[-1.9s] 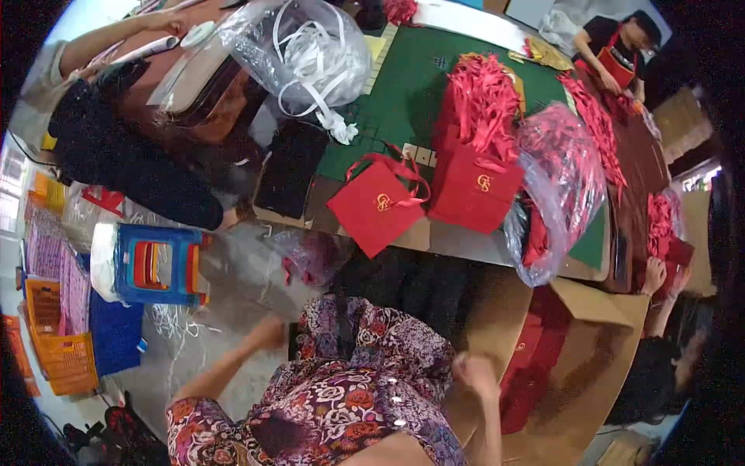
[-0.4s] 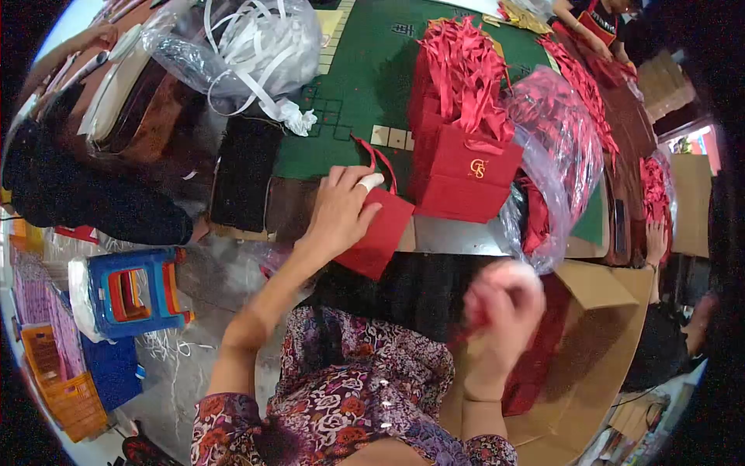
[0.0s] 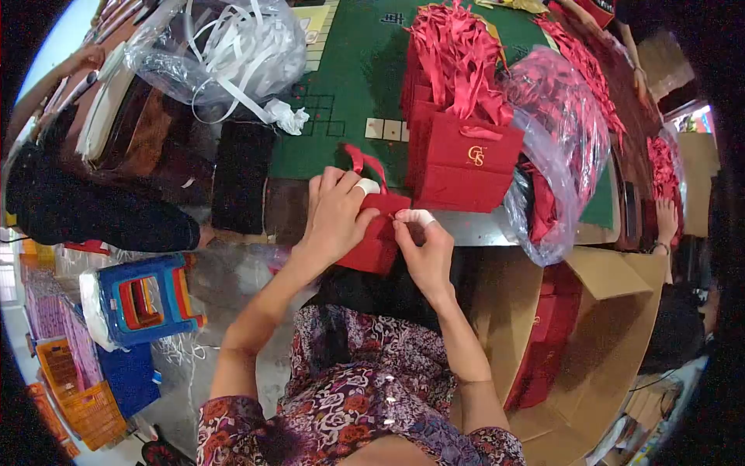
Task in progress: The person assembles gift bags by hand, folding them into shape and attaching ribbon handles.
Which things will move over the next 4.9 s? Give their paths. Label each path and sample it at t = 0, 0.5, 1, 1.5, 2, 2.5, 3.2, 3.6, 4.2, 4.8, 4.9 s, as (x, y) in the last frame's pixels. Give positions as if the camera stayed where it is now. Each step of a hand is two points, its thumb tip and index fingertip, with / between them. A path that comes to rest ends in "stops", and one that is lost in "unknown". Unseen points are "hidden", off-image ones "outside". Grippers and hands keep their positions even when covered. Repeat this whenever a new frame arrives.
red gift bag with gold logo: (372, 235) (375, 246) (387, 244) (393, 249) (374, 247) (362, 257) (361, 229) (352, 222) (340, 218) (344, 222) (346, 221)
red ribbon handle: (396, 221) (389, 227) (393, 233) (397, 240) (417, 289) (413, 293) (390, 239) (392, 217) (351, 225) (384, 241) (371, 216)
left hand: (373, 213)/(372, 189) (375, 222)/(377, 209) (386, 238)/(389, 228) (389, 240)/(389, 230) (386, 254)/(386, 246) (392, 268)/(392, 258) (366, 207)/(357, 201) (369, 228)/(364, 204) (368, 246)/(383, 250) (310, 193)/(306, 172) (313, 190)/(311, 169)
right hand: (401, 221)/(403, 215) (396, 230)/(402, 224) (399, 235)/(408, 230) (405, 241)/(410, 233) (410, 243)/(410, 235) (402, 250)/(401, 248) (414, 281)/(418, 267) (399, 234)/(396, 235) (380, 281)/(380, 263) (406, 253)/(403, 237) (375, 234)/(376, 217)

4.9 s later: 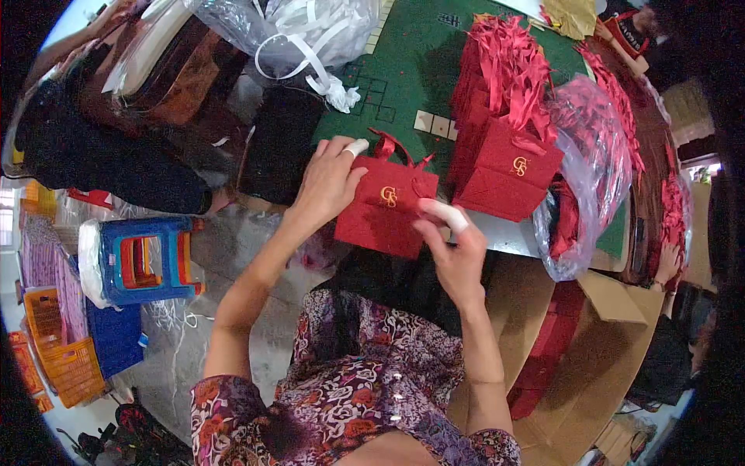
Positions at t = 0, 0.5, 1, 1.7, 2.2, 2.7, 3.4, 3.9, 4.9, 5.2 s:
red gift bag with gold logo: (387, 206) (389, 224) (389, 225) (395, 228) (395, 238) (402, 243) (405, 239) (410, 243) (419, 240) (419, 234)
red ribbon handle: (421, 204) (420, 185) (414, 198) (419, 205) (402, 255) (404, 263) (400, 266) (411, 261) (418, 259) (419, 265)
left hand: (359, 169)/(361, 148) (370, 188)/(371, 179) (376, 194)/(381, 184) (384, 212)/(373, 198) (387, 228)/(384, 218) (389, 238)/(384, 226) (392, 213)/(382, 203) (406, 223)/(400, 215) (420, 224)/(421, 210) (399, 216)/(398, 175)
right hand: (423, 223)/(426, 206) (405, 202)/(405, 191) (398, 207)/(402, 197) (394, 218)/(399, 207) (405, 214)/(409, 208) (403, 207)/(402, 209) (445, 210)/(451, 207) (421, 215)/(422, 206) (437, 209)/(433, 205) (454, 206)/(447, 203)

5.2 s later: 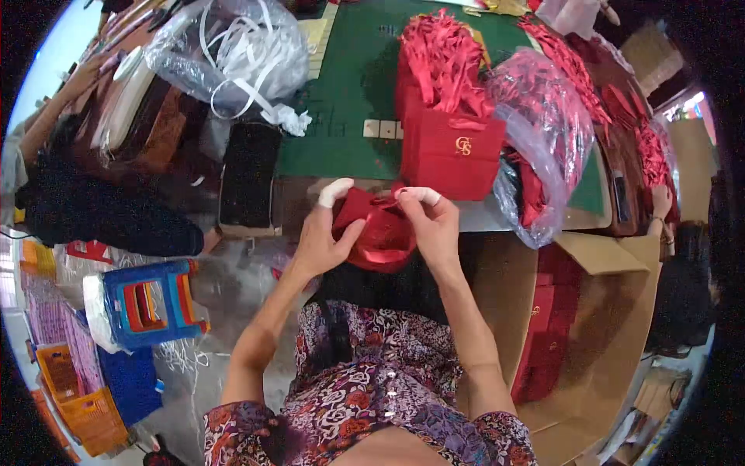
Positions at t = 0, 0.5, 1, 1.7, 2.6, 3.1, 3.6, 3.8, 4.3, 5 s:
red gift bag with gold logo: (376, 227) (384, 302) (377, 309) (407, 287) (436, 169) (438, 160) (432, 162) (416, 171) hidden hidden
red ribbon handle: (382, 255) (415, 238) (415, 243) (416, 221) (414, 118) hidden hidden hidden hidden hidden
stack of folded red gift bags: (451, 146) (451, 146) (451, 146) (451, 146) (451, 146) (442, 145) (436, 147) (422, 155) (378, 171) (396, 174)
left hand: (355, 215)/(347, 179) (364, 286)/(367, 262) (363, 291)/(367, 264) (385, 264)/(387, 237) (416, 151)/(404, 128) (430, 138)/(411, 116) (429, 134)/(417, 122) (399, 147)/(399, 137) (307, 206)/(298, 186) (383, 198)/(352, 96)
right hand: (402, 195)/(397, 195) (421, 186)/(417, 187) (436, 200)/(425, 207) (407, 212)/(401, 205) (486, 181)/(510, 166) (460, 168)/(492, 144) (453, 162)/(479, 137) (447, 171)/(472, 139) (410, 190)/(417, 148) (422, 205)/(432, 151)

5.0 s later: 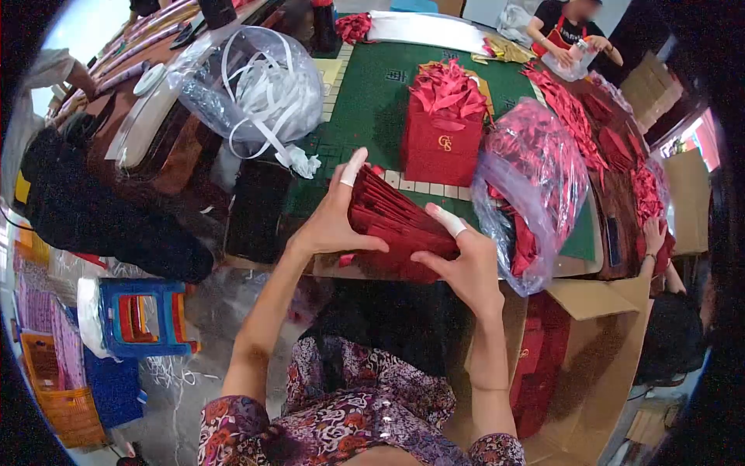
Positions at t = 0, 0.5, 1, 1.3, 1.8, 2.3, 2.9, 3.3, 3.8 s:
left hand: (385, 249)/(364, 150) (394, 259)/(368, 164) (388, 276)/(370, 181) (358, 222)/(360, 182) (333, 227)/(344, 210) (387, 266)/(349, 227) (378, 267)/(353, 233) (381, 272)/(352, 237) (386, 261)/(358, 224)
right hand: (421, 258)/(433, 208) (419, 267)/(457, 225) (409, 264)/(448, 227) (406, 266)/(442, 233) (408, 265)/(445, 232) (409, 269)/(442, 232) (458, 239)/(440, 227) (436, 246)/(433, 235) (429, 242)/(426, 226)

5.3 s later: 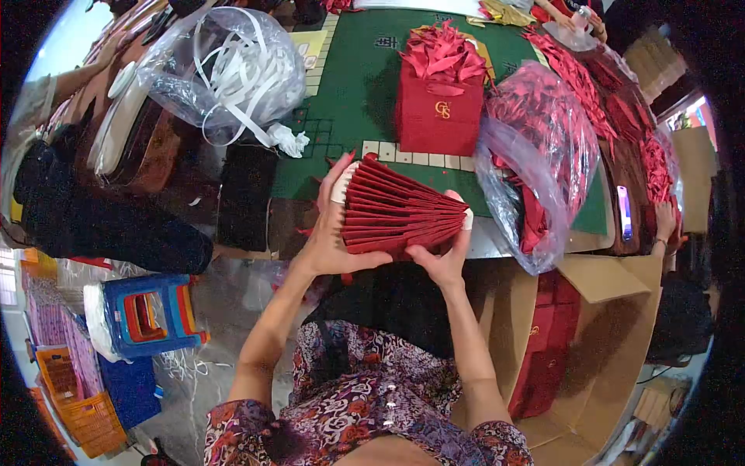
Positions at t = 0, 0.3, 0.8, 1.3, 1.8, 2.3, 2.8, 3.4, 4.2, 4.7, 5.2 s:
stack of folded red gift bags: (398, 210) (399, 214) (398, 220) (396, 221) (397, 221) (401, 220) (402, 224) (403, 231) (404, 218) stops
red gift bag with gold logo: (440, 116) (440, 116) (440, 116) (440, 116) (440, 116) (440, 116) (439, 118) (397, 184) (406, 194) hidden hidden
left hand: (387, 254)/(354, 165) (389, 245)/(354, 164) (395, 246)/(362, 177) (392, 247)/(361, 176) (392, 248)/(363, 176) (396, 241)/(370, 185) (392, 247)/(365, 192) (391, 257)/(365, 196) (399, 248)/(352, 165) (395, 247)/(353, 174) (395, 246)/(354, 172)
right hand: (404, 250)/(447, 192) (401, 243)/(446, 202) (398, 243)/(450, 198) (428, 252)/(463, 226) (442, 248)/(464, 219) (470, 160)/(483, 144) (461, 148)/(471, 131) (442, 179)/(433, 164) (433, 198)/(414, 182) (457, 116)/(486, 102) (456, 111)/(477, 103)

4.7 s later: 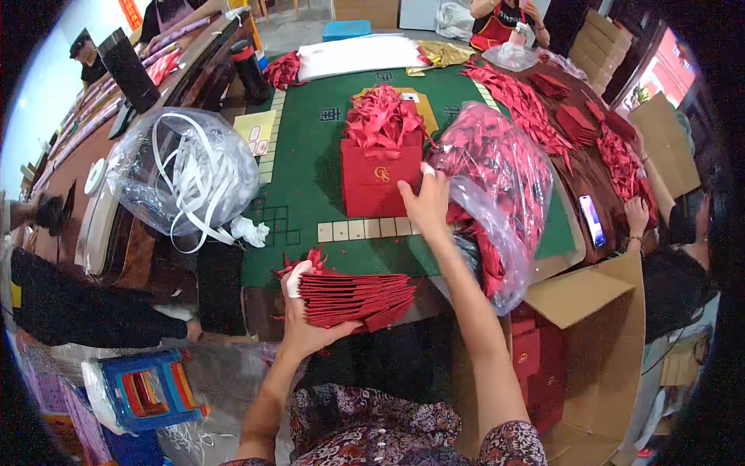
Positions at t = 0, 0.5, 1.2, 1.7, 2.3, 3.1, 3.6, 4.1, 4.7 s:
stack of folded red gift bags: (355, 299) (356, 299) (353, 298) (352, 300) (348, 297) (350, 287) (352, 291) (356, 289) (349, 284)
red gift bag with gold logo: (382, 181) (381, 184) (344, 234) (329, 257) (333, 264) (349, 253) hidden hidden hidden
left hand: (356, 322)/(306, 264) (356, 321)/(306, 263) (356, 323)/(306, 266) (356, 322)/(307, 267) (359, 325)/(287, 250) (358, 322)/(309, 247) (355, 320)/(307, 248) (357, 319)/(301, 244) (351, 318)/(311, 249)
right hand: (400, 183)/(427, 162) (396, 181)/(416, 168) (359, 235)/(355, 219) (340, 256)/(340, 238) (342, 269)/(339, 252) (379, 265)/(377, 245) (328, 284)/(324, 252) (412, 284)/(408, 239) (367, 317)/(393, 256)

